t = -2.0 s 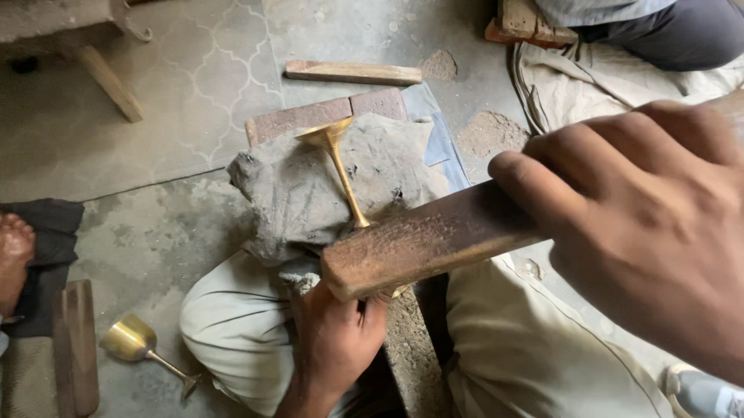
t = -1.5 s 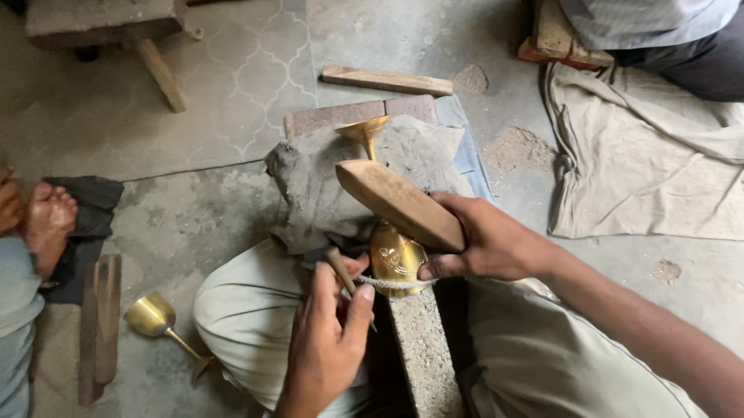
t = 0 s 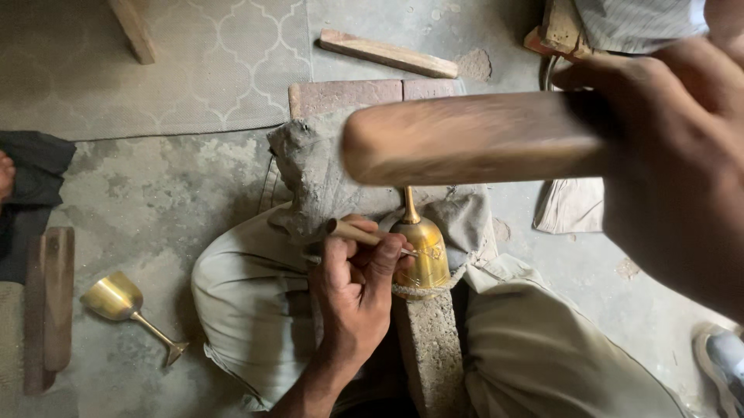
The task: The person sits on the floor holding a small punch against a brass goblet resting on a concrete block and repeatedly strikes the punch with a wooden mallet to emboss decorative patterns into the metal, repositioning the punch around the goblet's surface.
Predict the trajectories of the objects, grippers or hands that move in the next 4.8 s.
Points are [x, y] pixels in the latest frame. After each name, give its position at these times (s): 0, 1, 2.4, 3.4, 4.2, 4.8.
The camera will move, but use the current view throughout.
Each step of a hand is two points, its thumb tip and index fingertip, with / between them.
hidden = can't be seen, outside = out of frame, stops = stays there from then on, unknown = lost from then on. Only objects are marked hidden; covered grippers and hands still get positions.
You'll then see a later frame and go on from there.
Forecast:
wooden mallet stick: [535, 137] [460, 137] [525, 163] [625, 180] [681, 178] [621, 204]
small metal punch: [365, 237] [369, 234] [400, 245] [372, 191] [487, 231] [470, 227]
left hand: [394, 247]/[382, 235] [396, 244]/[384, 239] [424, 258]/[409, 242] [395, 206]/[385, 191] [440, 233]/[489, 220] [448, 240]/[477, 210]
right hand: [579, 127]/[569, 83] [513, 98]/[475, 66] [616, 123]/[555, 75] [618, 223]/[640, 193] [596, 229]/[618, 202] [604, 227]/[618, 197]

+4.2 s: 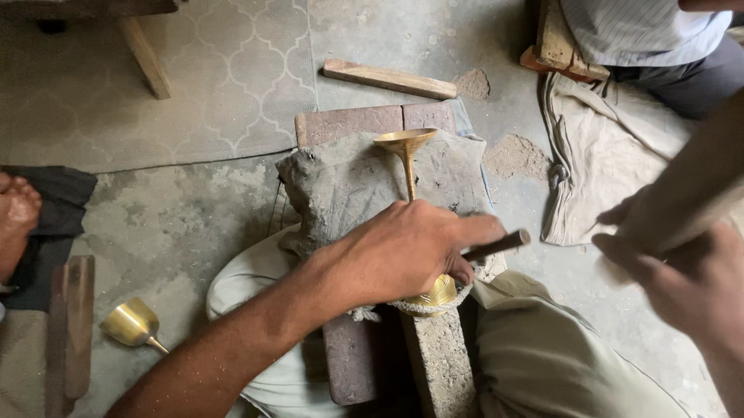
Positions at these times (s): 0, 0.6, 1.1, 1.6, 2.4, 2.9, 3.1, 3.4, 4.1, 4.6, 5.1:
wooden mallet stick: [686, 186] [627, 214] [659, 196] [683, 177] [681, 102] [582, 179] [544, 184] [434, 209] [484, 162] [502, 168] outside
small metal punch: [493, 246] [476, 243] [475, 242] [471, 243] [455, 242] [391, 259] [390, 266] [370, 275] [396, 273] [395, 248] [426, 240]
left hand: [446, 250]/[495, 235] [455, 256]/[482, 226] [456, 255]/[485, 222] [470, 272]/[480, 231] [448, 268]/[460, 238] [429, 272]/[410, 266] [423, 273]/[409, 274] [411, 275]/[392, 274] [424, 277]/[411, 272] [412, 262]/[396, 246] [438, 264]/[437, 224]
right hand: [604, 240]/[625, 212] [613, 238]/[624, 207] [626, 236]/[627, 206] [625, 222]/[629, 183] [613, 202]/[616, 167] [630, 199]/[613, 147] [616, 178]/[589, 130] [538, 205]/[501, 145] [598, 177]/[558, 118] [603, 209]/[579, 165] [679, 221]/outside

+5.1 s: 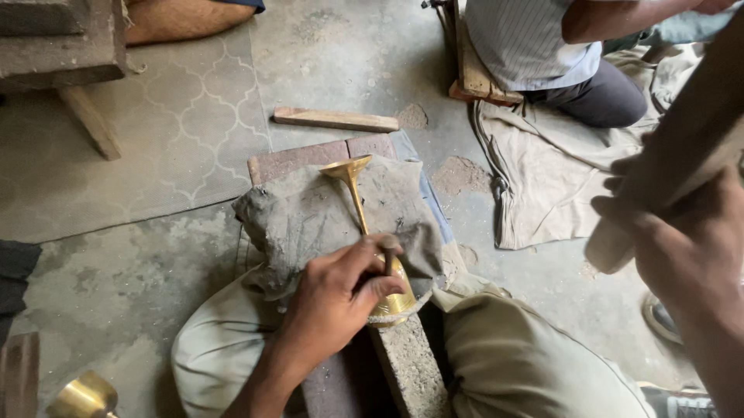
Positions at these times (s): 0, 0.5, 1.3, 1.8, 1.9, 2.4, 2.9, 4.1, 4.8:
wooden mallet stick: [680, 145] [574, 208] [567, 184] [452, 182] [452, 200] [428, 190] [463, 180] [332, 130] [326, 178]
small metal punch: [391, 260] [432, 272] [425, 270] [376, 273] [372, 279] [350, 293] [265, 305] hidden hidden
engraved brass goblet: [365, 230] [365, 230] [365, 230] [365, 230] [365, 230] [365, 230] [365, 230] [400, 241] [389, 255]
left hand: [405, 281]/[398, 244] [418, 289]/[435, 260] [398, 282]/[427, 255] [398, 294]/[383, 282] [392, 292]/[374, 285] [384, 292]/[362, 295] [305, 302]/[287, 300] [407, 284]/[393, 271] [407, 327]/[384, 317]
right hand: [604, 209]/[646, 158] [564, 227]/[560, 197] [538, 204]/[543, 178] [509, 184]/[494, 153] [513, 179]/[485, 147] [482, 174]/[468, 133] [513, 175]/[492, 143] [362, 174]/[372, 128] [357, 212]/[368, 163]

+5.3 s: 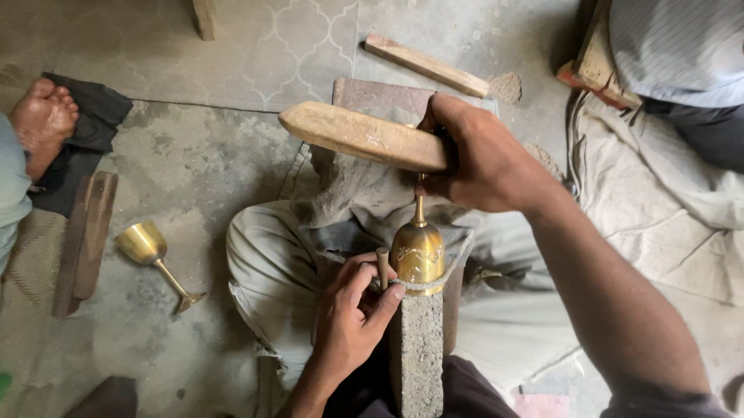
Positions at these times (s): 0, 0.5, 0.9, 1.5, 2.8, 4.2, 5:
wooden mallet stick: [389, 142] [517, 178] [542, 307] hidden [539, 322] [458, 189] [598, 208]
small metal punch: [382, 269] [326, 250] [302, 230] [328, 231] [323, 223] [361, 244] [446, 241]
engraved brass goblet: [418, 221] [408, 221] [408, 221] [403, 229] [414, 203] stops
left hand: [400, 288]/[388, 278] [355, 269]/[340, 251] [330, 249]/[322, 234] [350, 252]/[343, 232] [355, 241]/[341, 217] [389, 251]/[365, 240] [434, 268]/[441, 228]
right hand: [419, 190]/[427, 136] [502, 238]/[521, 204] [510, 305]/[525, 298] [358, 265]/[384, 228] [522, 321]/[531, 318] [503, 167]/[485, 121] [585, 260]/[599, 220]

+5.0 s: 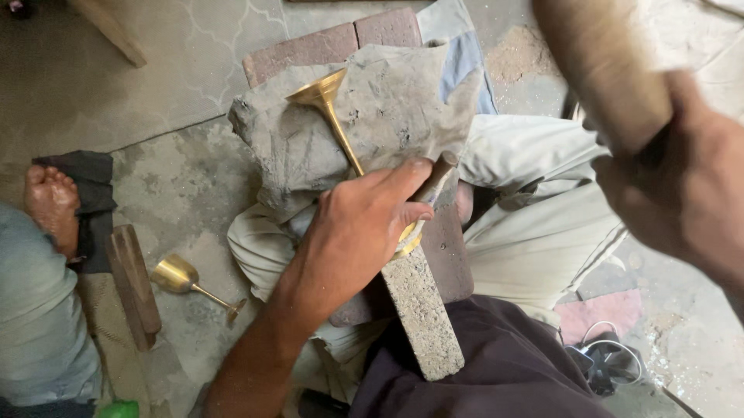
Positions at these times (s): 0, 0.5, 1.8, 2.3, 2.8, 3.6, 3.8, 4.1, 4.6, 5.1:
wooden mallet stick: [610, 75] [568, 215] [541, 68] outside outside outside outside outside [441, 7] [447, 53]
small metal punch: [434, 182] [467, 203] [399, 173] [344, 164] [391, 144] [393, 155] [389, 153] [385, 155] [380, 168] [384, 190]
left hand: [430, 214]/[424, 171] [438, 219]/[455, 195] [423, 195]/[401, 167] [380, 176]/[361, 161] [419, 169]/[388, 139] [419, 171]/[392, 160] [418, 172]/[391, 164] [416, 172]/[387, 161] [413, 184]/[385, 171] [409, 194]/[383, 187]
right hand: [610, 144]/[615, 91] [588, 250]/[608, 212] [639, 46]/[591, 15] [609, 96]/outside [567, 47]/outside outside outside outside outside outside

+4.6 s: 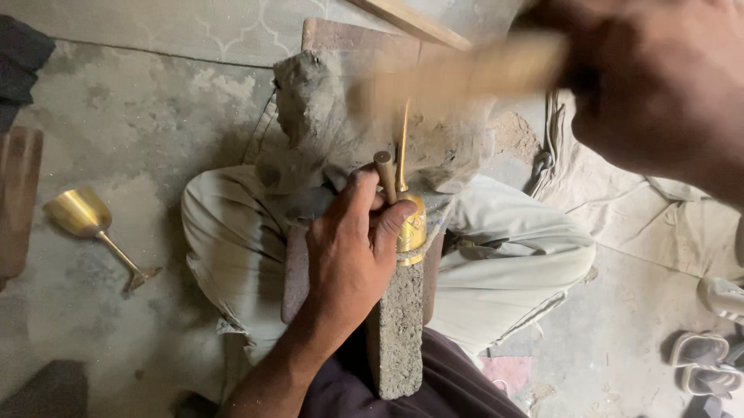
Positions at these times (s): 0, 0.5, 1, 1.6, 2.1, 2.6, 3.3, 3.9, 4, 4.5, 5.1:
wooden mallet stick: [494, 70] [493, 107] [508, 122] [615, 158] [536, 154] [552, 163] [551, 186] [584, 204] [619, 191] [585, 105] [492, 87]
small metal punch: [387, 180] [384, 201] [386, 207] [406, 173] [403, 189] [401, 188] [414, 203] [388, 193] [374, 179] [402, 188] [389, 194]
left hand: [414, 205]/[388, 185] [408, 213]/[381, 199] [412, 219]/[388, 213] [422, 206]/[409, 166] [415, 221]/[403, 182] [411, 225]/[404, 183] [418, 232]/[419, 191] [406, 216]/[404, 202] [400, 203]/[391, 190] [421, 210]/[410, 183] [411, 215]/[398, 203]
right hand: [576, 65]/[533, 34] [574, 76]/[532, 38] [585, 108]/[561, 66] [629, 202]/[643, 161] [597, 174]/[595, 125] [591, 190]/[587, 141] [593, 207]/[601, 162] [633, 224]/[632, 185] [628, 220]/[647, 177] [627, 144]/[636, 88] [585, 109]/[549, 76]

